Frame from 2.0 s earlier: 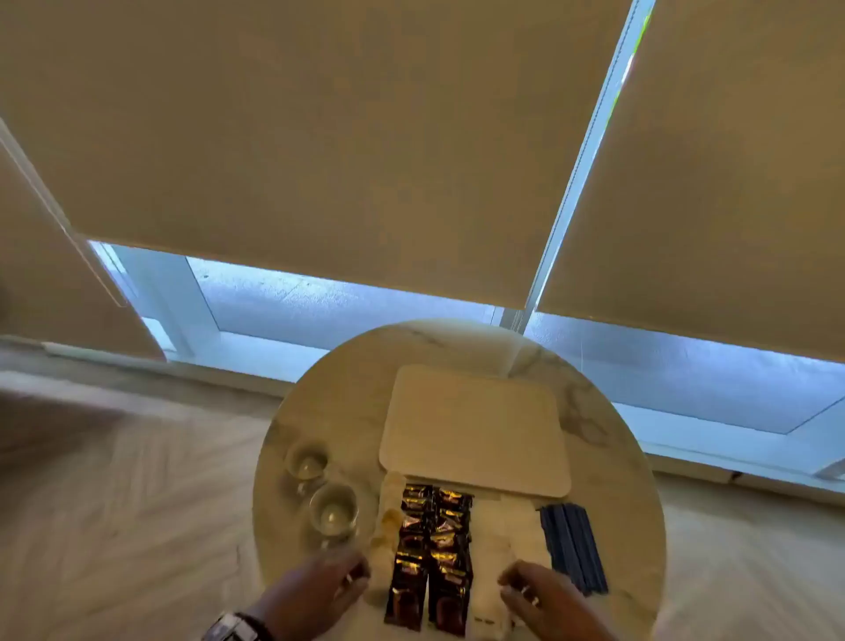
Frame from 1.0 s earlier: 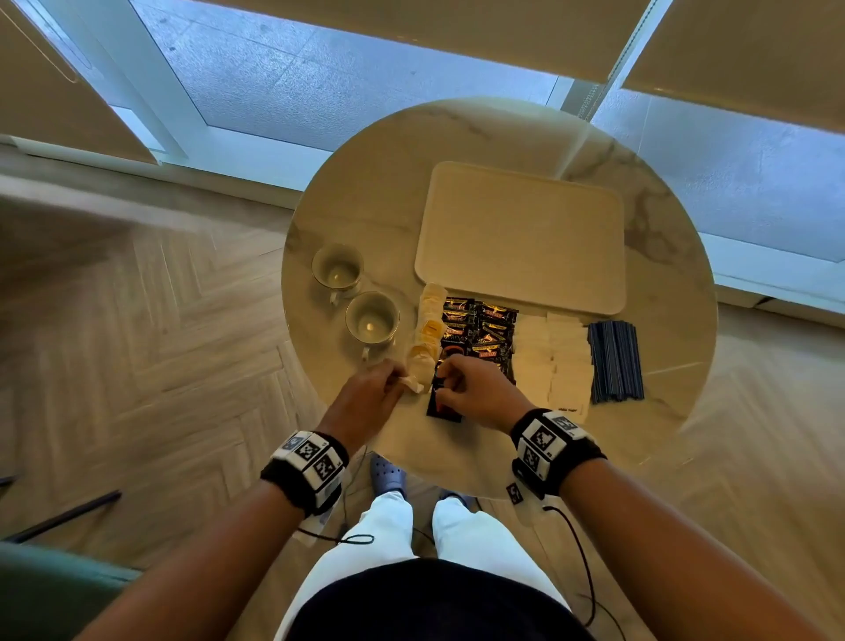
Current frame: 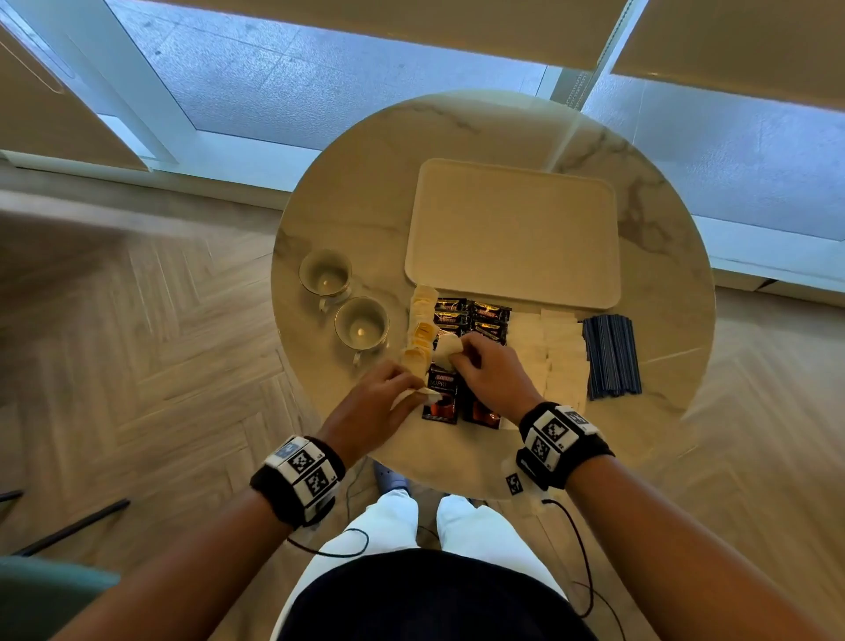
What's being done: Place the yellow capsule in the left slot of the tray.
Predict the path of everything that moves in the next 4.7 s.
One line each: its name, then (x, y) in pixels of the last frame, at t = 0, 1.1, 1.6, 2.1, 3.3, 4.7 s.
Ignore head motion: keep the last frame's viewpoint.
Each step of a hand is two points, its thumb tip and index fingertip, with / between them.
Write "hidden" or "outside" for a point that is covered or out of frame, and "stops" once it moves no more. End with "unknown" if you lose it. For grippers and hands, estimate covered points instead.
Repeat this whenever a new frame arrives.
white tea bag: (448, 349) (449, 182) (438, 169) stops
tea bag with yellow tag: hidden hidden hidden (416, 356) (411, 377) (439, 306)
left hand: (424, 400)/(423, 389) (446, 161)/(446, 157) (431, 165)/(434, 159) (432, 142)/(427, 140) (403, 381)/(398, 378) (444, 332)/(441, 322)
right hand: (454, 355)/(450, 350) (458, 183)/(459, 173) (446, 179)/(443, 172) (456, 161)/(453, 162) (432, 373)/(429, 365) (454, 306)/(455, 305)

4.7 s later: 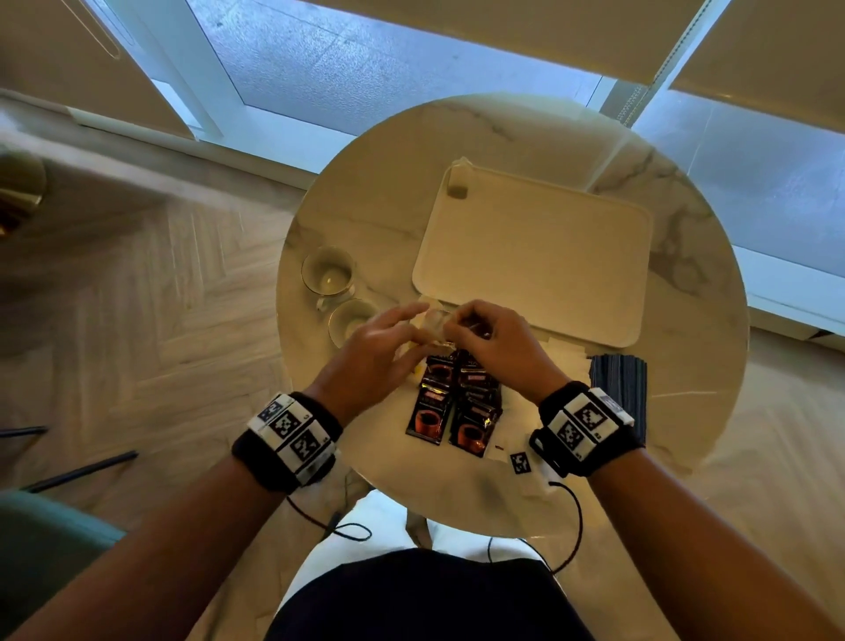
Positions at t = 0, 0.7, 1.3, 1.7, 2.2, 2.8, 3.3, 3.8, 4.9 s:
tea bag with yellow tag: (433, 325) (464, 203) (455, 192) stops
tea bag with yellow tag: hidden (412, 367) (412, 367) (412, 367) (415, 369) (419, 374) (444, 348) (434, 319) (449, 216)
left hand: (432, 354)/(432, 343) (458, 192)/(457, 184) (445, 188)/(453, 183) (463, 164)/(462, 156) (421, 366)/(426, 351) (418, 379)/(422, 370) (409, 371)/(417, 352) (424, 350)/(426, 347) (451, 201)/(455, 199)
right hand: (449, 328)/(450, 327) (474, 205)/(480, 198) (462, 203)/(461, 196) (471, 194)/(470, 193) (456, 334)/(450, 332) (426, 396)/(423, 374) (443, 354)/(447, 360) (440, 325)/(444, 333) (461, 216)/(459, 211)

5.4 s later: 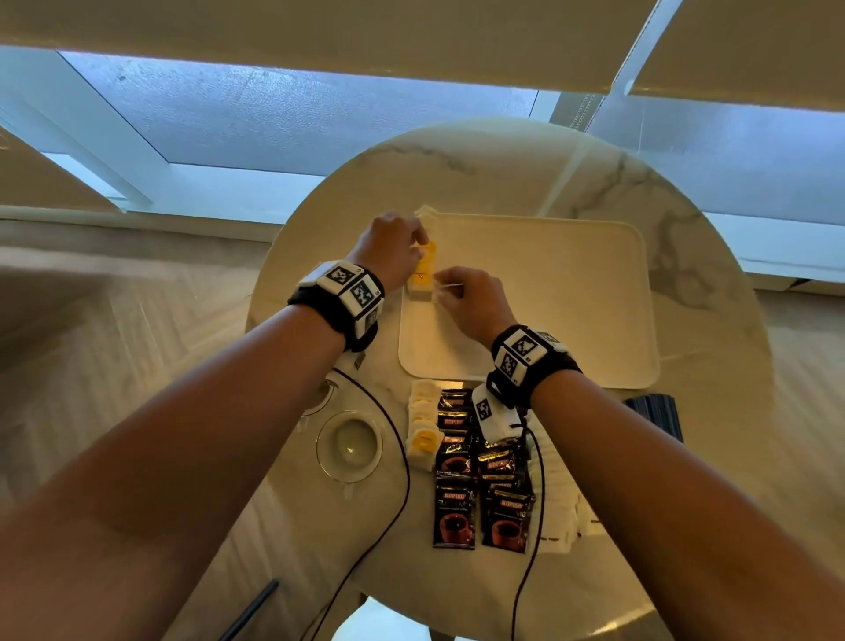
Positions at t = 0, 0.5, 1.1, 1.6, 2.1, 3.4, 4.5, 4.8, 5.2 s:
tea bag with yellow tag: (424, 444) (424, 444) (438, 460) (455, 447) (461, 442) (420, 294) (425, 323) stops
left hand: (420, 246)/(423, 238) (434, 433)/(440, 418) (430, 456)/(435, 448) (427, 488)/(429, 446) (423, 493)/(425, 477) (415, 283)/(420, 273) (436, 436)/(439, 422) (435, 455)/(427, 423) (422, 467)/(427, 445)
right hand: (441, 289)/(436, 278) (460, 415)/(454, 409) (452, 477)/(447, 448) (457, 447)/(463, 452) (467, 440)/(467, 443) (434, 303)/(432, 298) (460, 417)/(455, 413) (465, 446)/(460, 443) (457, 458)/(449, 439)

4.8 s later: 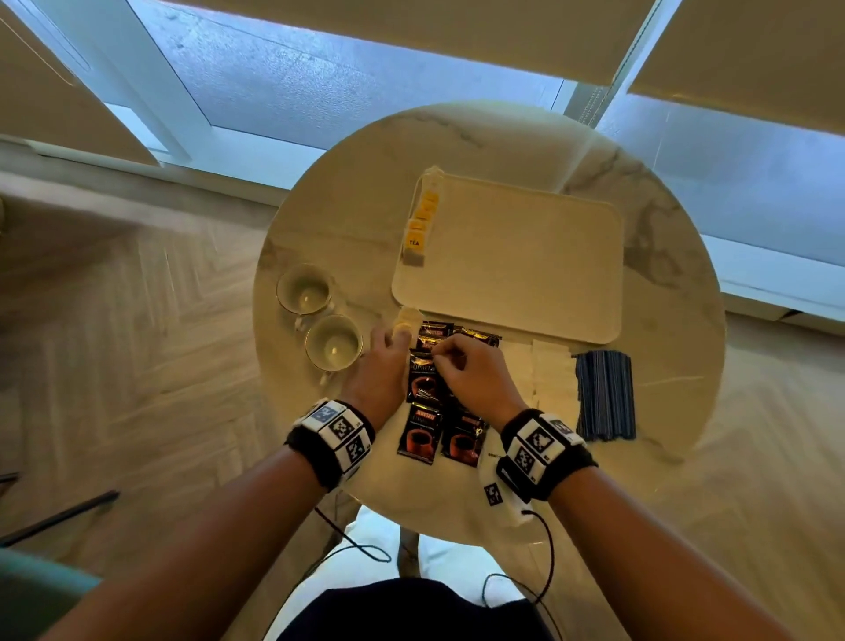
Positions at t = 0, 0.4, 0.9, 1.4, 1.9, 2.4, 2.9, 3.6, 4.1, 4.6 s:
tea bag with yellow tag: hidden (407, 364) (440, 327) (447, 315) (428, 289) (411, 255) stops
tea bag with yellow tag: hidden hidden hidden hidden (407, 334) (407, 334) (407, 334) (412, 327) (414, 330) (446, 311)
left hand: (410, 364)/(407, 338) (396, 371)/(403, 354) (406, 355)/(409, 331) (399, 343)/(410, 325) (426, 289)/(427, 282) (411, 241)/(416, 226) (410, 246)/(419, 235) (406, 315)/(413, 308) (412, 311)/(416, 311) (406, 314)/(410, 314)
right hand: (436, 357)/(433, 355) (428, 366)/(423, 351) (437, 339)/(446, 348) (447, 322)/(449, 333) (434, 282)/(431, 285) (423, 263)/(426, 251) (423, 263)/(421, 260) (446, 304)/(439, 300) (412, 333)/(416, 331) (443, 311)/(447, 321)

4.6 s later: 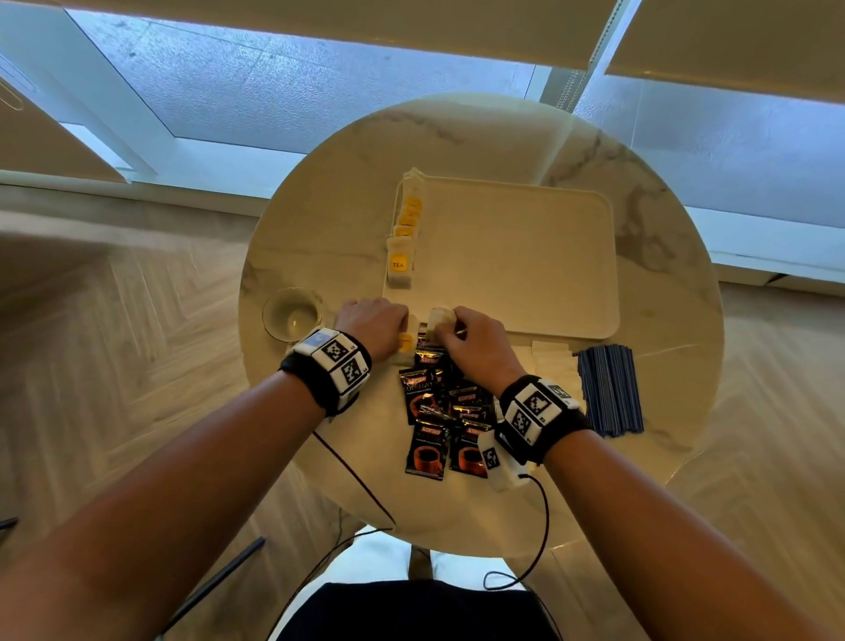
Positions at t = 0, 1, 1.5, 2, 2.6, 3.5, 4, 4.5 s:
tea bag with yellow tag: (441, 321) (401, 271) (401, 275) (399, 267) (399, 267) hidden hidden hidden
tea bag with yellow tag: hidden (405, 328) (405, 328) (405, 328) (414, 327) (422, 295) (399, 289) (398, 291)
left hand: (400, 330)/(404, 329) (397, 255)/(399, 252) (390, 257)/(398, 254) (406, 311)/(410, 300) (411, 321)/(412, 314) (411, 311)/(418, 307) (394, 273)/(399, 265) (388, 271)/(398, 272)
right hand: (438, 324)/(443, 334) (403, 281)/(417, 265) (398, 283)/(406, 275) (429, 292)/(425, 288) (406, 341)/(409, 321) (428, 294)/(423, 292) (410, 299)/(419, 283) (398, 304)/(408, 294)

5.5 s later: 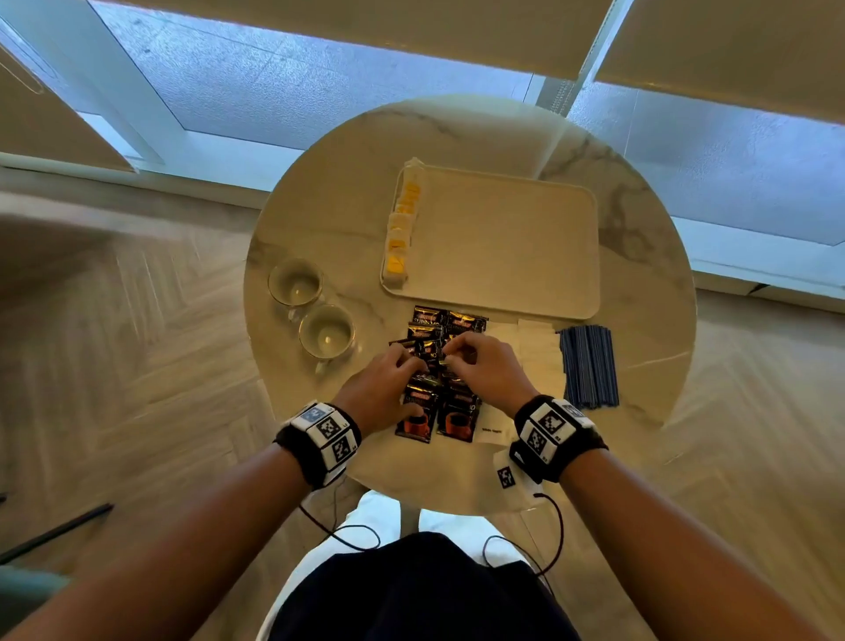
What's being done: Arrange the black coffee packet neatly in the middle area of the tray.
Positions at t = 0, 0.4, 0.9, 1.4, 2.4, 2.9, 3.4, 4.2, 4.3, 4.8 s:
black coffee packet: (417, 418) (413, 401) (423, 361) (453, 342) (449, 206) (448, 167) stops
black coffee packet: hidden hidden (422, 413) (422, 408) (434, 233) (442, 189) (438, 195) stops
left hand: (421, 412)/(423, 368) (410, 390)/(413, 373) (414, 378)/(410, 345) (414, 395)/(412, 375) (432, 204)/(435, 194) (434, 191)/(437, 181) (434, 203)/(438, 192) (440, 285)/(438, 273) (432, 327)/(428, 311) (409, 388)/(396, 350)
right hand: (451, 356)/(445, 353) (454, 367)/(447, 364) (435, 363)/(432, 361) (457, 349)/(458, 329) (458, 218)/(460, 207) (456, 178)/(458, 169) (451, 180)/(458, 165) (475, 230)/(471, 229) (473, 267)/(469, 266) (458, 358)/(452, 357)

